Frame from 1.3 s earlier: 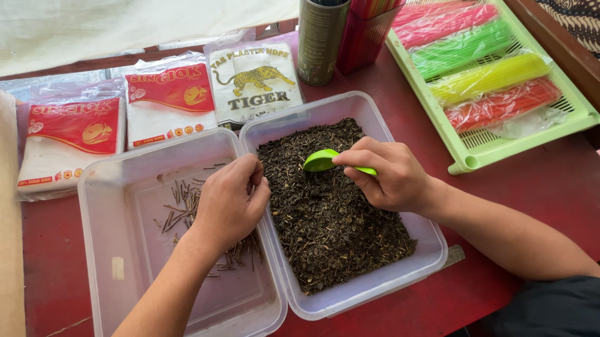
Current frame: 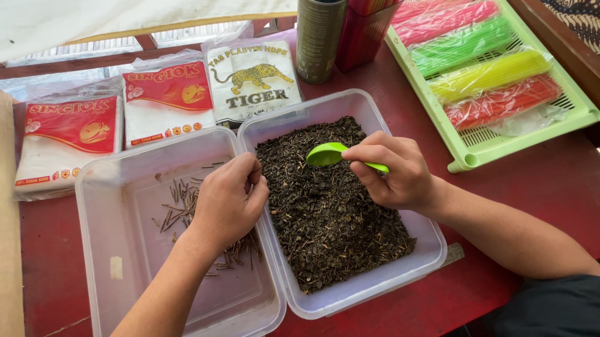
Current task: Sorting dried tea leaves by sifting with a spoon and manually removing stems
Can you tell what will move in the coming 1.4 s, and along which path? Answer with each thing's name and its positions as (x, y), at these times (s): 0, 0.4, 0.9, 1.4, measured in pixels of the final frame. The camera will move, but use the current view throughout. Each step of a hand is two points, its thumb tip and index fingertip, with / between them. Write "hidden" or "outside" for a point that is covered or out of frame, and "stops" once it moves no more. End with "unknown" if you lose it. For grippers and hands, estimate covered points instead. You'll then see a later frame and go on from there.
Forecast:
green plastic spoon: (336, 155) (335, 172) (352, 140) (360, 141)
right hand: (354, 164)/(343, 157) (350, 175)/(337, 171) (363, 157)/(356, 145) (354, 145)/(365, 148)

